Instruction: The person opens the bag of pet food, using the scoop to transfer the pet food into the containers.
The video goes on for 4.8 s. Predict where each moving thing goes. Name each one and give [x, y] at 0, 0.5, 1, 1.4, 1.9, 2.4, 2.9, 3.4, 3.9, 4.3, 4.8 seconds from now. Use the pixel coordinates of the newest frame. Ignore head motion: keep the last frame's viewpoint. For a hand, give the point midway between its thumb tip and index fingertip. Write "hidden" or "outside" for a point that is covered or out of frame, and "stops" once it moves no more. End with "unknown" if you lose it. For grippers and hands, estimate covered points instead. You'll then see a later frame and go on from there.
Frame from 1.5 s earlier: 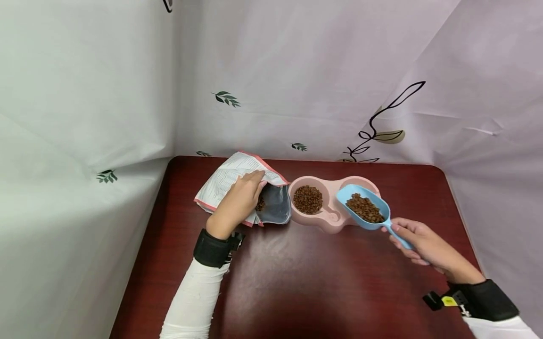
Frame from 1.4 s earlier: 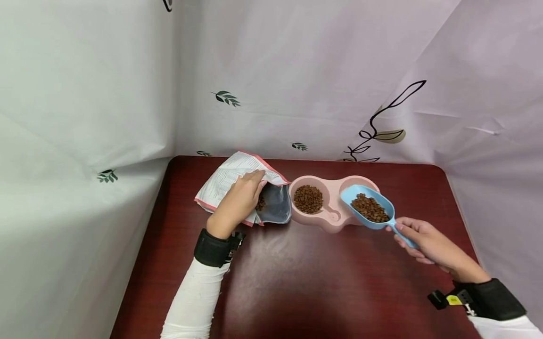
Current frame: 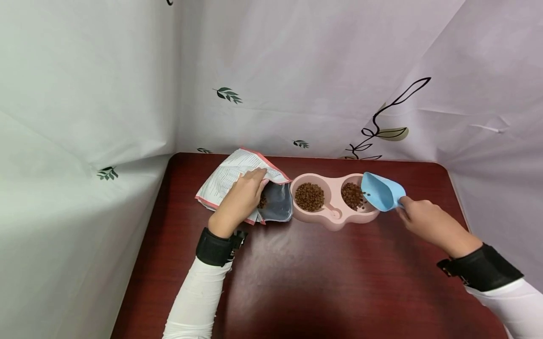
light blue plastic scoop: [384, 193] [385, 182] [410, 187] [406, 195] [401, 200] [401, 201] [400, 201] [401, 202] stops
red and white pet food bag: [243, 186] [244, 186] [244, 187] [245, 187] [244, 187] [245, 187] [244, 187] [244, 186] [244, 186] [249, 192] [260, 198]
right hand: [405, 212] [407, 207] [412, 209] [406, 215] [398, 218] [398, 219] [403, 223] [404, 224] [430, 216] [364, 201] [300, 201]

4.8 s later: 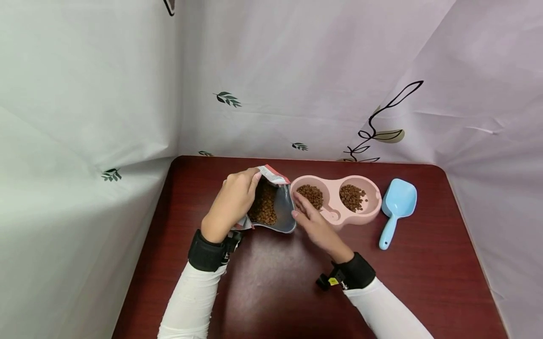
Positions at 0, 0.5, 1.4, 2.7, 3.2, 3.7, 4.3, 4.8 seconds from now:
red and white pet food bag: [258, 199] [256, 200] [251, 204] [277, 232] [285, 226] stops
left hand: [262, 175] [253, 205] [228, 212] [238, 209] [249, 200] [251, 196] [250, 197] [253, 201]
right hand: [296, 201] [289, 199] [282, 186] [324, 224] [328, 205] [330, 203] [337, 200] [332, 198]

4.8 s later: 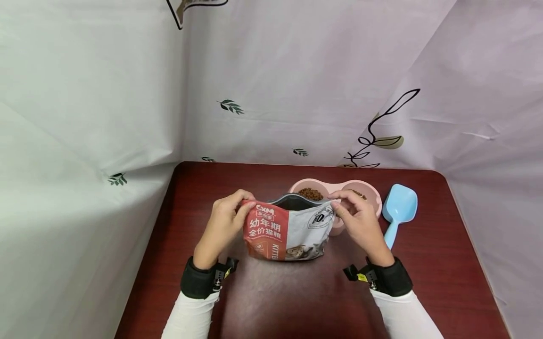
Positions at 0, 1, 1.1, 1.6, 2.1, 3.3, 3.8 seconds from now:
left hand: [255, 204] [269, 208] [270, 208] [272, 210] [271, 207] [284, 210] unknown
right hand: [333, 202] [328, 207] [329, 207] [316, 212] [318, 211] [308, 213] unknown

